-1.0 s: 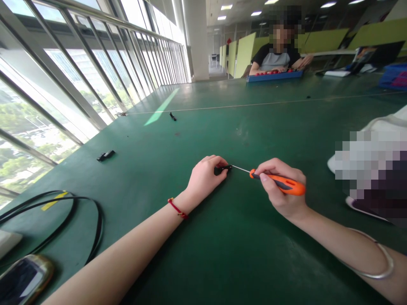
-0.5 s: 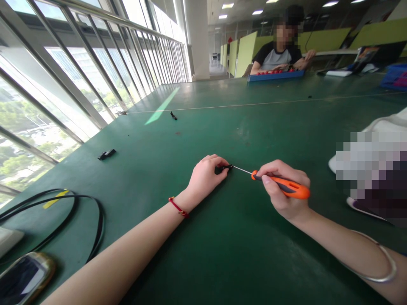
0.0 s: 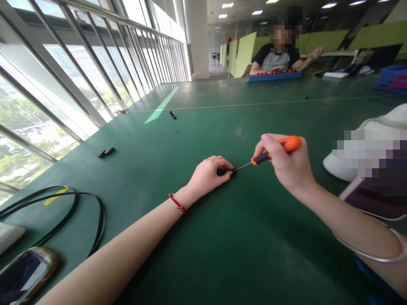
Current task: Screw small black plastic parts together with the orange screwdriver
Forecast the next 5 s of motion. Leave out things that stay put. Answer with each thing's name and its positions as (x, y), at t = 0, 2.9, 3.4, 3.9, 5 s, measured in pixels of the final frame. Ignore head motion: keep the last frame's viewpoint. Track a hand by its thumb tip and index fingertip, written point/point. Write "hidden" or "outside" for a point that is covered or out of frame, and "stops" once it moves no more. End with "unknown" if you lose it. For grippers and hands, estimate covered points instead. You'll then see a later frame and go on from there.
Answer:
orange and black screwdriver: (271, 153) (250, 143) (251, 144) (253, 141) (252, 147)
right hand: (259, 140)/(260, 160) (245, 127)/(253, 137) (248, 124)/(254, 137) (250, 132)/(249, 126) (246, 139)/(251, 138)

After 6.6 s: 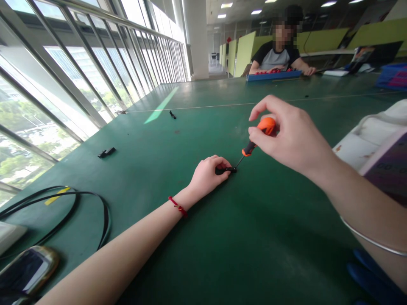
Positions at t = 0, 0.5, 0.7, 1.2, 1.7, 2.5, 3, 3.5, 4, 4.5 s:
right hand: (250, 129)/(252, 127) (247, 131)/(254, 133) (253, 130)/(252, 127) (249, 131)/(254, 131) (255, 129)/(256, 125) (251, 120)/(261, 137) (253, 133)/(252, 121) (247, 127)/(253, 137) (249, 131)/(252, 130) (254, 134)/(249, 122)

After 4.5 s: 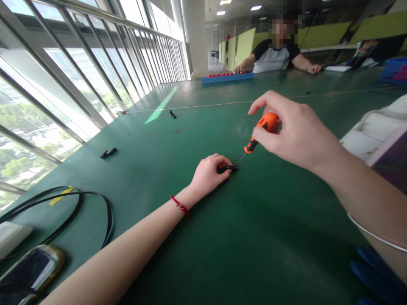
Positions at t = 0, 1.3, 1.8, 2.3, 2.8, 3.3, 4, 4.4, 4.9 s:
orange and black screwdriver: (256, 140) (253, 139) (255, 141) (255, 141) (254, 139) (256, 143) (255, 140) (258, 140) (256, 148)
right hand: (254, 132)/(249, 120) (251, 135)/(250, 125) (249, 127)/(253, 132) (248, 130)/(253, 134) (254, 130)/(250, 125) (247, 126)/(252, 137) (251, 126)/(257, 129) (253, 122)/(259, 133) (243, 134)/(257, 149)

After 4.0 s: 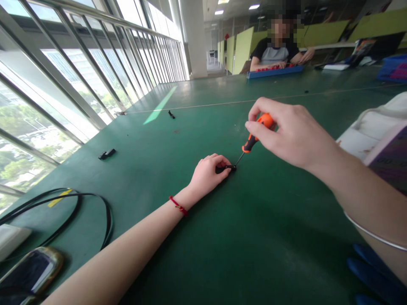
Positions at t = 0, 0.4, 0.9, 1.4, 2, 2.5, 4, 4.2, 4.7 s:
orange and black screwdriver: (252, 140) (255, 139) (253, 148) (280, 186) (279, 190) (278, 190) (278, 197) (279, 194) (278, 194)
small black plastic part: (226, 168) (225, 168) (225, 173) (221, 180) (217, 179) stops
left hand: (229, 170)/(230, 169) (229, 170)/(230, 169) (227, 175)/(230, 174) (224, 182)/(227, 180) (221, 180)/(224, 179) stops
right hand: (249, 125)/(254, 129) (250, 122)/(256, 133) (240, 133)/(254, 148) (270, 182)/(269, 179) (271, 196)/(275, 183) (273, 195)/(282, 179) (273, 193)/(277, 172) (272, 194)/(274, 183) (270, 200)/(275, 175)

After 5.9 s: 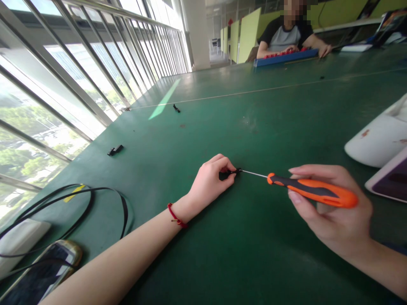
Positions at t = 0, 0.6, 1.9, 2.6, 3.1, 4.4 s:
orange and black screwdriver: (301, 187) (301, 197) (303, 195) (294, 185) (297, 192) (296, 189)
left hand: (232, 176)/(233, 176) (232, 176)/(234, 176) (228, 171)/(230, 170) (231, 168)/(231, 160) (230, 170)/(234, 167) (232, 171)/(236, 169)
right hand: (287, 193)/(293, 175) (286, 193)/(286, 179) (286, 191)/(283, 186) (280, 187)/(281, 179) (280, 193)/(283, 189) (283, 187)/(283, 180)

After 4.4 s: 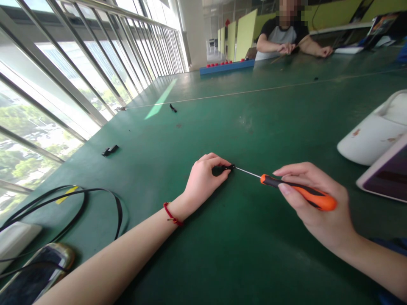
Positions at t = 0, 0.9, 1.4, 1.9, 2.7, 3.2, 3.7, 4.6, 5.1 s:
orange and black screwdriver: (289, 187) (291, 183) (290, 189) (292, 182) (290, 191) (292, 182) (288, 191) (292, 196) (290, 196)
right hand: (276, 186)/(277, 179) (280, 189)/(289, 165) (276, 188)/(276, 179) (280, 190)/(292, 165) (274, 191)/(274, 181) (279, 190)/(292, 163) (275, 191)/(273, 184) (276, 195)/(279, 183) (279, 196)/(284, 185)

